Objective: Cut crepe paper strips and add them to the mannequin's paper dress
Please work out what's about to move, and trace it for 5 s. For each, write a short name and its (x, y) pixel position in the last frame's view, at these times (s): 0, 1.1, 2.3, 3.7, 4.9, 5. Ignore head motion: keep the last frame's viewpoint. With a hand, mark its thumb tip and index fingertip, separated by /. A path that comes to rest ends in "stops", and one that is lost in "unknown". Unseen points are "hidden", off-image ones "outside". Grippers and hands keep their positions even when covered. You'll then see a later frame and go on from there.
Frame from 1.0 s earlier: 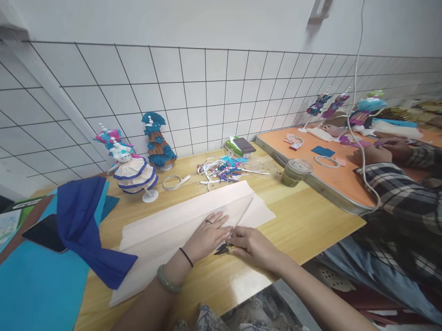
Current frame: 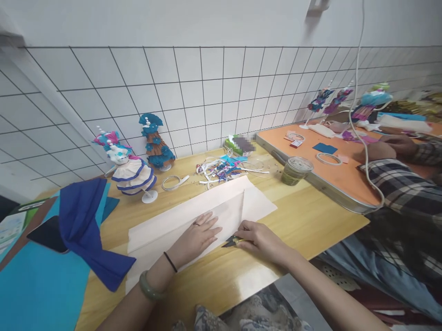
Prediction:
yellow-handled thread snips: (234, 241) (229, 242) (228, 243) (227, 244) (220, 249) (218, 249)
right hand: (237, 245)/(232, 240) (231, 246)/(225, 241) (229, 247)/(222, 241) (229, 248)/(224, 246) (221, 251)/(218, 247) (220, 252)/(216, 247)

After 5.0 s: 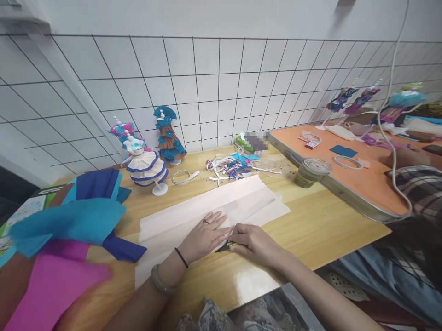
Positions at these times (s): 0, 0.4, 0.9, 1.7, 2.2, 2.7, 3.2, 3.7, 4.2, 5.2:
left hand: (226, 239)/(233, 230) (226, 239)/(233, 230) (226, 239)/(232, 230) (225, 238)/(232, 230) (226, 238)/(231, 230) (225, 238)/(231, 228) (226, 238)/(231, 228) (231, 233)/(236, 223) (212, 243)/(221, 235) (212, 245)/(220, 236)

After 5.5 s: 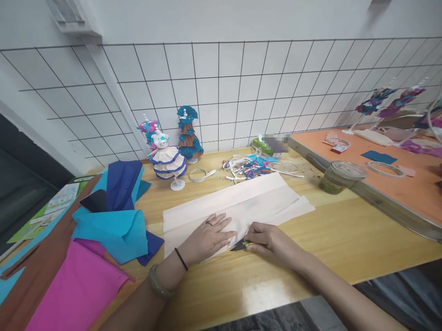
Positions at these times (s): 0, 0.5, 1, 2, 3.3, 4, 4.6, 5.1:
yellow-handled thread snips: (246, 245) (244, 243) (242, 244) (241, 245) (239, 245) (237, 247) (234, 248) (233, 249)
right hand: (248, 248)/(240, 242) (248, 248)/(240, 243) (245, 248)/(237, 243) (245, 248)/(238, 245) (243, 248)/(237, 246) (239, 249)/(234, 247) (237, 251)/(232, 247) (237, 252)/(233, 249)

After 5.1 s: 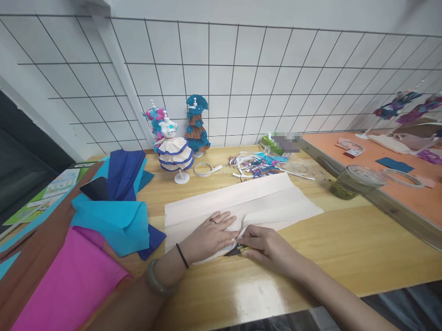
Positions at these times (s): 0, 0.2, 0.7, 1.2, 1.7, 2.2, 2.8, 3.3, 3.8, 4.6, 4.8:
pale pink crepe paper sheet: (237, 210) (237, 209) (237, 209) (237, 209) (237, 209) (240, 207) (249, 203) stops
yellow-handled thread snips: (240, 249) (239, 249) (238, 250) (237, 251) (236, 251) (243, 247) (259, 233) (252, 236) (247, 238) stops
left hand: (234, 244)/(240, 236) (234, 243)/(240, 236) (234, 243)/(239, 237) (234, 243)/(239, 236) (234, 242)/(240, 235) (237, 239)/(245, 231) (243, 228)/(250, 222) (226, 237)/(232, 230) (226, 238)/(233, 230) unknown
right hand: (244, 253)/(239, 249) (242, 252)/(239, 251) (241, 254)/(236, 251) (239, 255)/(234, 250) (239, 256)/(235, 253) (247, 252)/(239, 246) (262, 236)/(253, 229) (255, 241)/(245, 233) (251, 242)/(243, 237) (247, 243)/(239, 238) (247, 243)/(240, 239)

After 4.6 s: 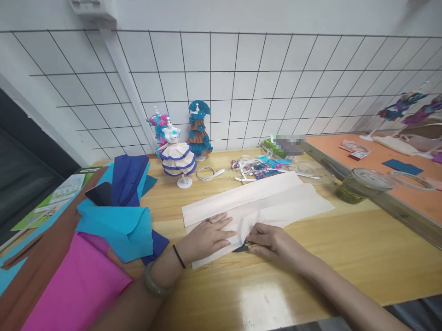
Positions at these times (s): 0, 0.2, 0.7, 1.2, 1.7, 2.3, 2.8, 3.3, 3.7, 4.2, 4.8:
yellow-handled thread snips: (249, 246) (249, 245) (248, 246) (246, 247) (245, 247) (242, 249) (243, 250) (240, 250) (237, 252) stops
right hand: (251, 249)/(243, 244) (251, 250)/(244, 245) (250, 250)/(243, 246) (248, 252)/(242, 248) (249, 250)/(241, 248) (244, 252)/(242, 251) (245, 254)/(241, 252) (243, 253)/(237, 251) (241, 256)/(235, 252) stops

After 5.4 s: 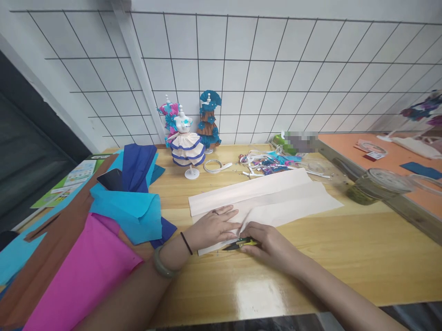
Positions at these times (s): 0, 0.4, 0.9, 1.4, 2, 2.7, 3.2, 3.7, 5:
yellow-handled thread snips: (242, 243) (243, 242) (239, 243) (238, 245) (237, 246) (234, 246) (234, 247) (232, 248) (230, 249)
right hand: (242, 247)/(238, 240) (244, 246)/(240, 240) (241, 247)/(239, 243) (240, 248)/(238, 243) (239, 250)/(236, 244) (236, 250)/(234, 245) (236, 251)/(234, 246) (234, 251)/(232, 247) (232, 252)/(230, 249)

